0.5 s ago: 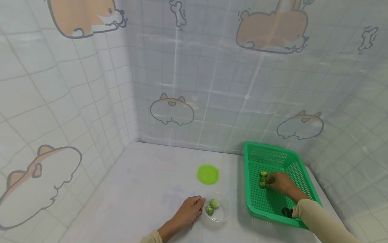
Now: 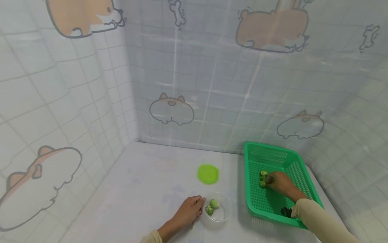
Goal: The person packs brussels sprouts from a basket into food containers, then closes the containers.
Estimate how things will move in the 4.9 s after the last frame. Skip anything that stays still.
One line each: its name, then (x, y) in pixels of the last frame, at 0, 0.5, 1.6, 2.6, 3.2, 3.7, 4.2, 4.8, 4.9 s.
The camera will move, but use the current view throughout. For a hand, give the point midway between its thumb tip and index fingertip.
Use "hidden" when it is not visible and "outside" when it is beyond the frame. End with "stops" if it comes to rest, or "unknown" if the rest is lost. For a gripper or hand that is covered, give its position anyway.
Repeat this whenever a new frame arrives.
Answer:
small green brussels sprout: (268, 185) (268, 185) (262, 183) (247, 184) (231, 192) (222, 203) (215, 216) hidden hidden
right hand: (263, 185) (264, 185) (257, 183) (242, 184) (227, 193) (216, 204) (209, 217) (205, 221) (205, 221)

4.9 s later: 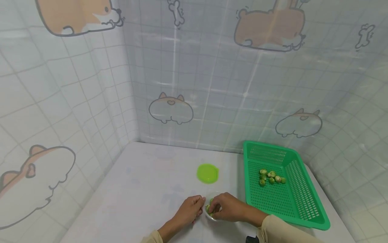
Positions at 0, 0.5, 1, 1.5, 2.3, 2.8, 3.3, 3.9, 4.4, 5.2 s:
right hand: (206, 218) (206, 218) (207, 218) (209, 214) (218, 200) (228, 191) (241, 180) (254, 176) (259, 181) (258, 184)

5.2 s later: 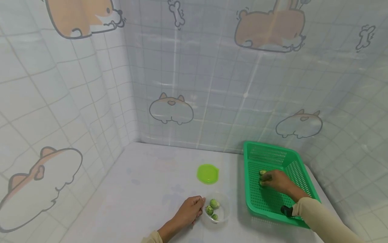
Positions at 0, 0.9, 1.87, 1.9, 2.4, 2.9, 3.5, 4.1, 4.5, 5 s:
green brussels sprout: (263, 184) (262, 183) (261, 183) (261, 183) (261, 182) (260, 179) (258, 177) (249, 179) (240, 182) (230, 191)
right hand: (258, 184) (257, 184) (257, 183) (257, 183) (256, 182) (256, 179) (255, 177) (245, 179) (237, 183) (225, 192)

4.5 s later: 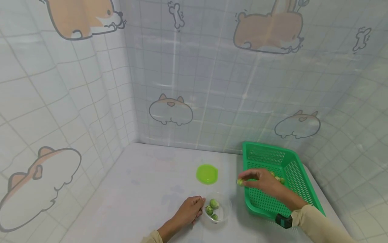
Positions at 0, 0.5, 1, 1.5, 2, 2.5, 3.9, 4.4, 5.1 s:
green brussels sprout: (239, 182) (229, 191) (221, 202) (218, 211) (219, 213) stops
right hand: (236, 183) (224, 192) (215, 204) (212, 213) (211, 217) (210, 217) (212, 207) (223, 196) (242, 182)

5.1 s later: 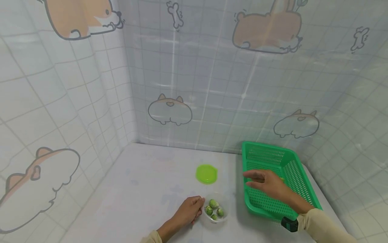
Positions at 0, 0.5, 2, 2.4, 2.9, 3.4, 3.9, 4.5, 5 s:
green brussels sprout: (270, 180) (270, 180) (270, 180) (270, 180) (270, 179) (270, 179) (268, 180) (265, 178) (260, 177)
right hand: (242, 181) (252, 179) (264, 182) (265, 181) (264, 180) (263, 180) (263, 181) (262, 179) (257, 177)

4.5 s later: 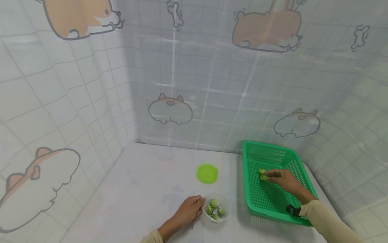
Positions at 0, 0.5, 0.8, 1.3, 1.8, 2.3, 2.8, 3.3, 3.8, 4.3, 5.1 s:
green brussels sprout: (264, 178) (260, 176) (258, 176) (251, 176) (242, 180) (231, 190) (223, 199) (222, 203) stops
right hand: (262, 178) (257, 176) (256, 176) (249, 177) (239, 181) (227, 191) (217, 202) (216, 206) (216, 208) (215, 209) (217, 194)

